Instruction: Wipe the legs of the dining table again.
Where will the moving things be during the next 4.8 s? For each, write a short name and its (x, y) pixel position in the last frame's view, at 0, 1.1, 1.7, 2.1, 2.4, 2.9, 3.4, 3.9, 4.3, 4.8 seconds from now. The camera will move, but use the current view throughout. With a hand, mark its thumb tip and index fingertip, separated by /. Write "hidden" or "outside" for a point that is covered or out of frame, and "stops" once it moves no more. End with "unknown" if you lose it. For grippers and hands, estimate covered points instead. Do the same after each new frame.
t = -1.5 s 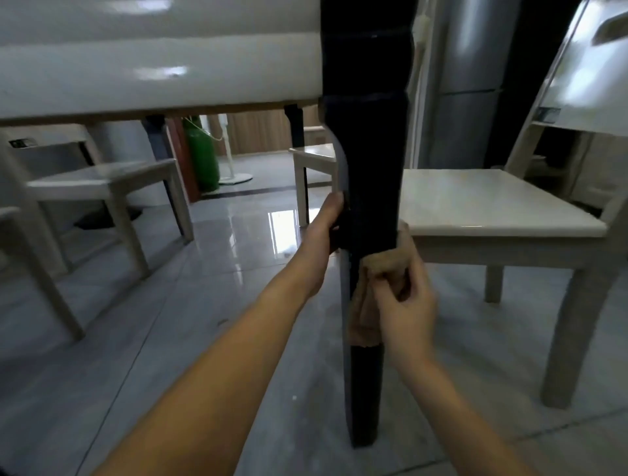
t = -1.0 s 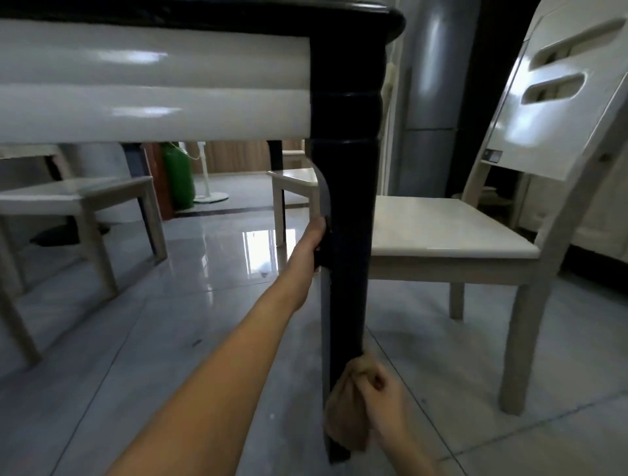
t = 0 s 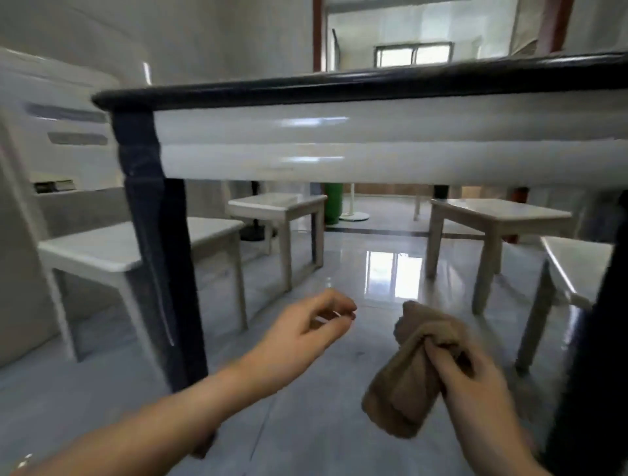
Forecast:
brown cloth rag: (410, 368) (158, 337) (162, 332) (154, 290) (146, 245) (129, 164) (172, 198) (159, 307) (187, 422) (157, 287)
left hand: (350, 317)/(357, 314) (155, 250)/(174, 252) (154, 249)/(173, 251) (152, 251)/(172, 251) (154, 250)/(175, 253) (153, 250)/(174, 250) (152, 254)/(172, 251) stops
right hand: (420, 342)/(423, 330) (156, 315)/(176, 283) (156, 317)/(179, 289) unknown

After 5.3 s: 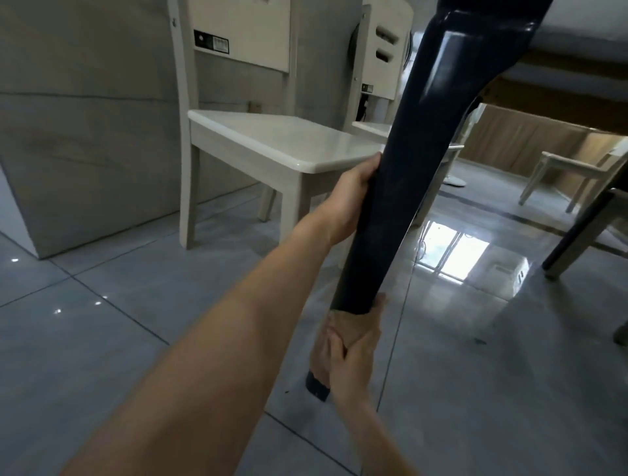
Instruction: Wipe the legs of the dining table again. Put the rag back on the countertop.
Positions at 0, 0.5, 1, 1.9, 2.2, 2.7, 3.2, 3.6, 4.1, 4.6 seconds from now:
brown cloth rag: (339, 341) (392, 388) outside hidden hidden hidden hidden hidden hidden hidden
left hand: (382, 160)/(409, 173) (378, 159)/(405, 169) outside unknown
right hand: (334, 327)/(375, 307) (395, 373)/(389, 368) outside unknown

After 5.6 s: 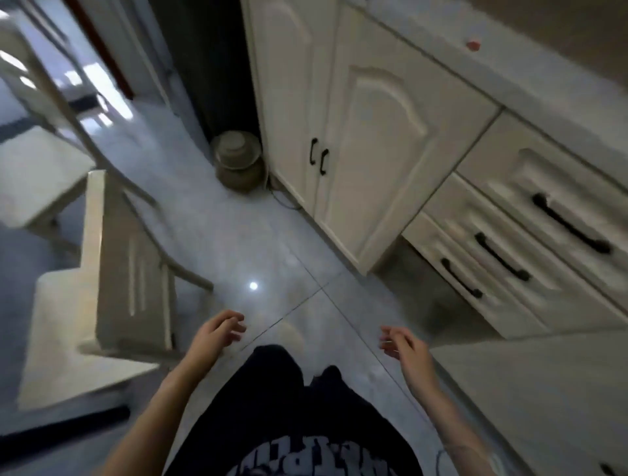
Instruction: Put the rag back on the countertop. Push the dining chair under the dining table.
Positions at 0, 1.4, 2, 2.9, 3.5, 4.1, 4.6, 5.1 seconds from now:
white dining chair with slotted back: (108, 294) (124, 302) (100, 310) (36, 333) (32, 322) (7, 365) stops
left hand: (234, 321)/(245, 323) (53, 278)/(86, 299) (6, 287)/(37, 291) outside outside outside (88, 182)/(96, 179) (53, 158)/(62, 155)
right hand: (391, 333)/(381, 334) (78, 199)/(104, 189) (22, 201)/(50, 188) outside outside (42, 129)/(37, 130) (178, 112)/(178, 119) (136, 80)/(135, 84)

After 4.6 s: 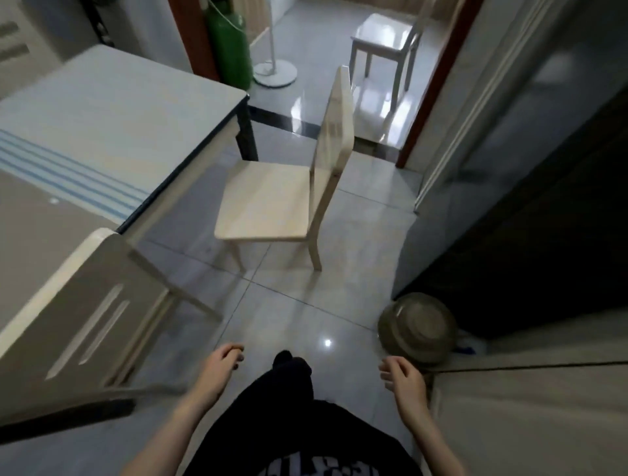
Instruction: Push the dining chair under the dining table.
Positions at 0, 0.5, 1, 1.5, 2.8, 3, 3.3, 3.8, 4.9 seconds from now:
white dining chair with slotted back: (299, 191) (299, 191) (299, 191) (301, 195) (252, 195) (240, 194) (232, 196) (235, 177) (227, 188)
left hand: (236, 353)/(246, 352) (253, 275)/(261, 278) (290, 167)/(293, 170) (339, 114)/(338, 122) (255, 110)/(252, 139) (227, 114)/(222, 143) (196, 119)/(191, 148) (193, 112)/(191, 138) (296, 134)/(302, 132)
right hand: (388, 360)/(380, 366) (392, 264)/(386, 266) (389, 150)/(384, 151) (343, 79)/(340, 84) (268, 85)/(283, 91) (249, 86)/(265, 92) (229, 95)/(246, 102) (223, 82)/(235, 94) (373, 109)/(369, 116)

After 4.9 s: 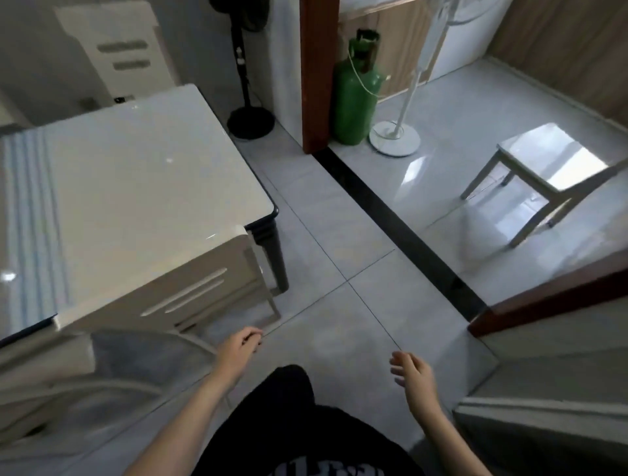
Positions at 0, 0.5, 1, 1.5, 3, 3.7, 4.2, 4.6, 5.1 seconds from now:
white dining chair with slotted back: (123, 54) (123, 54) (123, 54) (123, 54) (123, 54) (123, 54) (135, 73) (134, 86) (146, 98)
left hand: (257, 338)/(265, 341) (277, 283)/(282, 289) (329, 174)/(334, 177) (317, 156)/(325, 156) (212, 62)/(216, 60) (127, 7)/(130, 10) (107, 2)/(107, 18) (112, 6)/(111, 19) (115, 6)/(130, 17)
right hand: (399, 356)/(389, 359) (409, 256)/(401, 259) (435, 185)/(428, 189) (393, 108)/(389, 110) (250, 28)/(248, 29) outside outside (82, 7)/(86, 15) (76, 8)/(78, 14)

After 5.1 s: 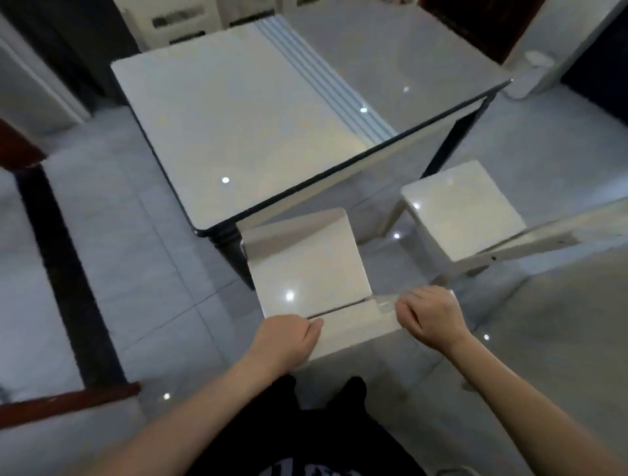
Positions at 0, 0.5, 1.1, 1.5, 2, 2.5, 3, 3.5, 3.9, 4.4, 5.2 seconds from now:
white dining chair with slotted back: (324, 304) (322, 294) (311, 250) (306, 225) (313, 220) (287, 213) stops
white dining chair with slotted back: (491, 226) (491, 226) (491, 226) (491, 226) (491, 226) (491, 226) (491, 226) (491, 226) (491, 226) (538, 214) (521, 180)
left hand: (320, 314)/(306, 331) (303, 310)/(287, 334) (292, 232)/(288, 258) (281, 184)/(280, 202) (283, 175)/(282, 186) (385, 164)/(381, 164) (404, 236)/(410, 240) (497, 186)/(504, 187) (615, 184)/(610, 189) outside/(627, 204) (612, 167)/(595, 152)
right hand: (402, 293)/(410, 310) (397, 285)/(408, 297) (376, 200)/(389, 212) (356, 152)/(368, 164) (353, 136)/(362, 149) (448, 188)/(441, 192) (523, 294)/(516, 291) (626, 258)/(618, 249) outside outside outside

